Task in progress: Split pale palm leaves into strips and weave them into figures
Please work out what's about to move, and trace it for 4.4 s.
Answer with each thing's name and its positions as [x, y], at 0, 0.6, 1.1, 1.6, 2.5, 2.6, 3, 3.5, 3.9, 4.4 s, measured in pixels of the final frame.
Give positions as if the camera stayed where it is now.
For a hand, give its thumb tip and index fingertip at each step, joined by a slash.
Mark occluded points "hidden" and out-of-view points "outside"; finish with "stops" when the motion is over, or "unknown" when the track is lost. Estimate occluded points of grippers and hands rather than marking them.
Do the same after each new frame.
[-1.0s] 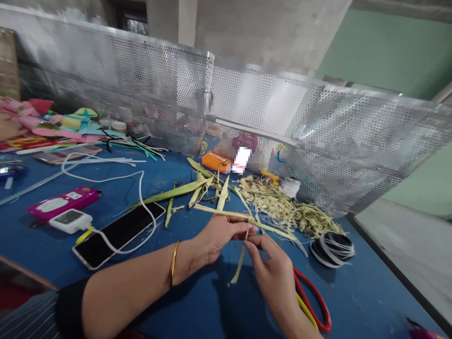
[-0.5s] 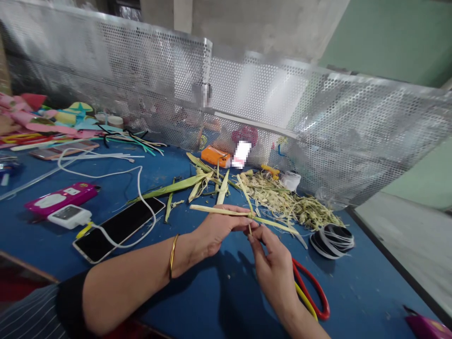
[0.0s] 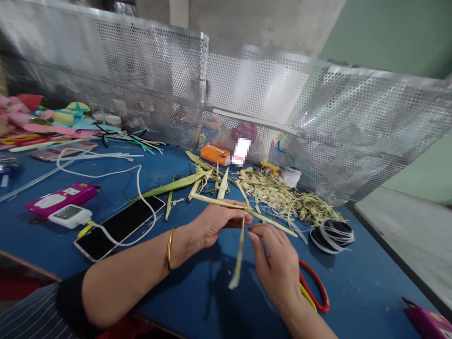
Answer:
crossed pale palm leaf strips: [244, 214] [248, 219] [248, 219] [254, 238] [249, 223] [249, 218] [252, 221] [248, 220] [246, 220] [241, 215]
small metal blade: hidden hidden hidden hidden [264, 223] [266, 225] [274, 236] [270, 232] [268, 229] [262, 220]
left hand: [249, 215]/[250, 209] [253, 218]/[250, 223] [252, 209]/[250, 225] [259, 237]/[255, 243] [253, 221]/[250, 225] [252, 217]/[252, 221] [255, 221]/[256, 224] [251, 218]/[253, 224] [249, 217]/[251, 224] [246, 213]/[245, 219]
right hand: [254, 233]/[251, 240] [258, 231]/[255, 240] [262, 225]/[258, 234] [260, 223]/[263, 229] [257, 227]/[258, 243] [259, 224]/[256, 224] [254, 226]/[253, 228] [252, 227]/[250, 235] [255, 223]/[250, 225] [255, 237]/[247, 240]

